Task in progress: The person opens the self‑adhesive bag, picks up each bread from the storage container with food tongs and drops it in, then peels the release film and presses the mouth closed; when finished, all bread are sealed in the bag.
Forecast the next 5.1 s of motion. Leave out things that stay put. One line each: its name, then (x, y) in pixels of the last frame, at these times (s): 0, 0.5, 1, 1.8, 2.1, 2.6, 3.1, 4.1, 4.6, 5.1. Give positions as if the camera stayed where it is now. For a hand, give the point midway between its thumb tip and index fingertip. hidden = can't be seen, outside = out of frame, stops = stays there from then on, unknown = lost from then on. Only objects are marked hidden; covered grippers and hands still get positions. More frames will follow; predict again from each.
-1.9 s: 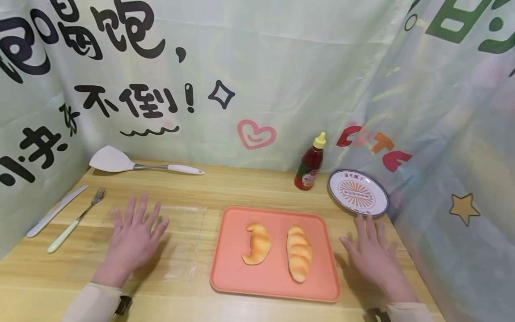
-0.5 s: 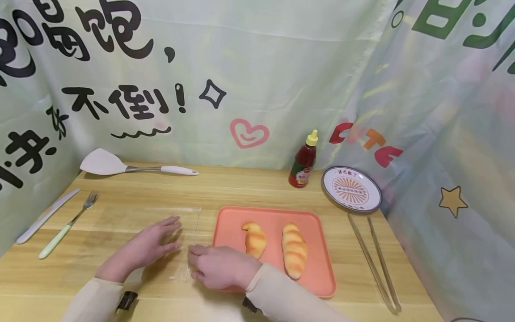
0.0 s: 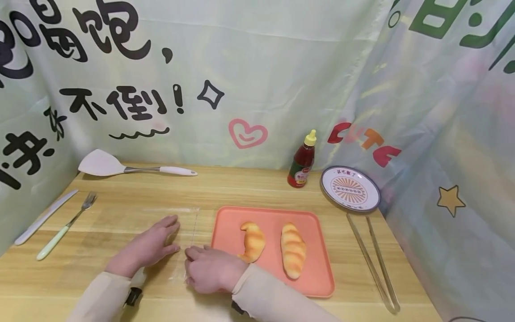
left hand: (182, 239) (182, 236) (177, 238) (174, 226) (171, 226) (171, 220) (168, 218) stops
right hand: (189, 276) (186, 276) (186, 280) (188, 275) (188, 276) (186, 272) (188, 273) (190, 272) (189, 270) (197, 258)

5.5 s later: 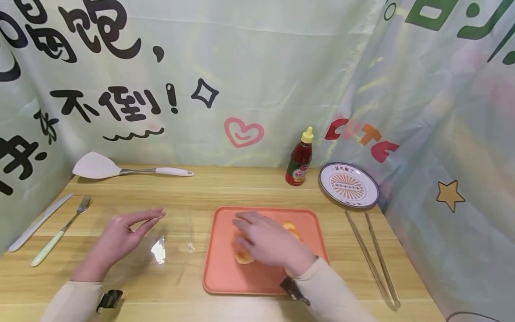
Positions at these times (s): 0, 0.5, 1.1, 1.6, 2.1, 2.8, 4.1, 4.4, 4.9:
metal food tongs: (373, 259) (373, 259) (373, 258) (374, 258) (364, 253) (349, 247) (338, 257) (335, 252) (321, 242)
long striped bread roll: (291, 234) (291, 234) (291, 234) (291, 234) (291, 234) (291, 234) (289, 246) (285, 244) (272, 241)
right hand: (238, 231) (321, 223) (374, 259) (380, 266) unknown

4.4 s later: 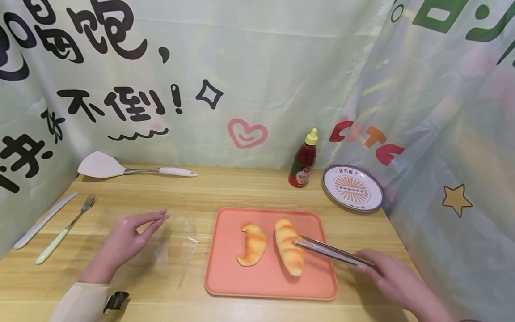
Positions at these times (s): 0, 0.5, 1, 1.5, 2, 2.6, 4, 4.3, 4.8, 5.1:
metal food tongs: (339, 255) (324, 245) (299, 236) (279, 232) (264, 233) (246, 232) (223, 229) (217, 229) (208, 233) (205, 234)
long striped bread roll: (289, 247) (276, 243) (252, 242) (232, 240) (218, 245) (201, 246) (179, 246) (174, 246) (168, 251) (166, 253)
right hand: (359, 266) (346, 253) (320, 241) (299, 236) (284, 234) (267, 234) (245, 232) (240, 232) (233, 235) (229, 236)

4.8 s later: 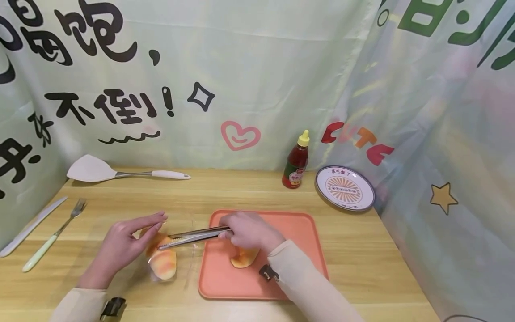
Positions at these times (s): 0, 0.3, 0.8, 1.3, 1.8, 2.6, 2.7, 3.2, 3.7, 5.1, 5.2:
metal food tongs: (200, 235) (197, 236) (188, 239) (184, 238) (188, 236) (177, 239) (176, 239) (184, 237) (196, 236) (278, 235) (283, 237)
long striped bread roll: (160, 255) (158, 257) (148, 262) (144, 260) (149, 256) (137, 261) (137, 262) (141, 262) stops
right hand: (226, 237) (222, 238) (213, 242) (209, 239) (213, 238) (196, 242) (195, 243) (204, 241) (220, 238) (300, 245) (305, 248)

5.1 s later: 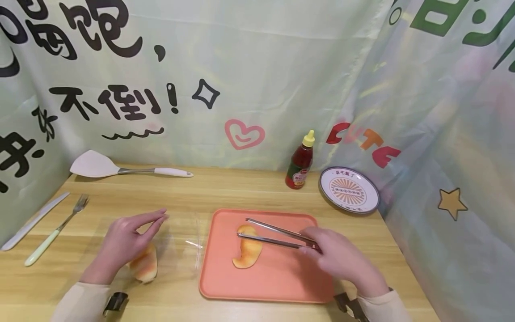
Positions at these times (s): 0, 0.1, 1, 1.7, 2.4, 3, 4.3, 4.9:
metal food tongs: (282, 236) (286, 238) (296, 252) (295, 251) (282, 243) (263, 242) (240, 240) (230, 239)
croissant: (250, 247) (250, 247) (250, 247) (249, 246) (232, 241) (213, 244) (193, 242) (182, 241)
right hand: (304, 247) (308, 250) (314, 265) (312, 262) (300, 252) (283, 250) (262, 245) (250, 245)

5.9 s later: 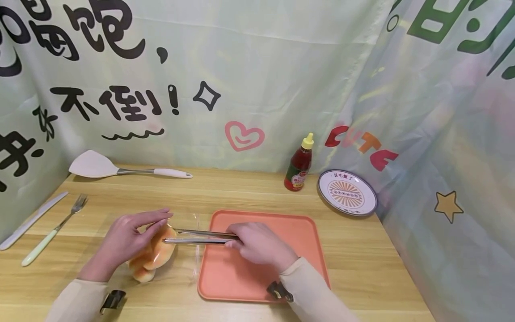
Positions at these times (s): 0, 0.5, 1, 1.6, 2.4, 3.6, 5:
metal food tongs: (208, 237) (199, 236) (193, 236) (185, 234) (195, 236) (233, 238) (300, 232)
croissant: (163, 245) (154, 247) (147, 251) (139, 253) (131, 263) stops
right hand: (231, 245) (222, 243) (216, 242) (205, 240) (215, 243) (257, 243) (321, 247)

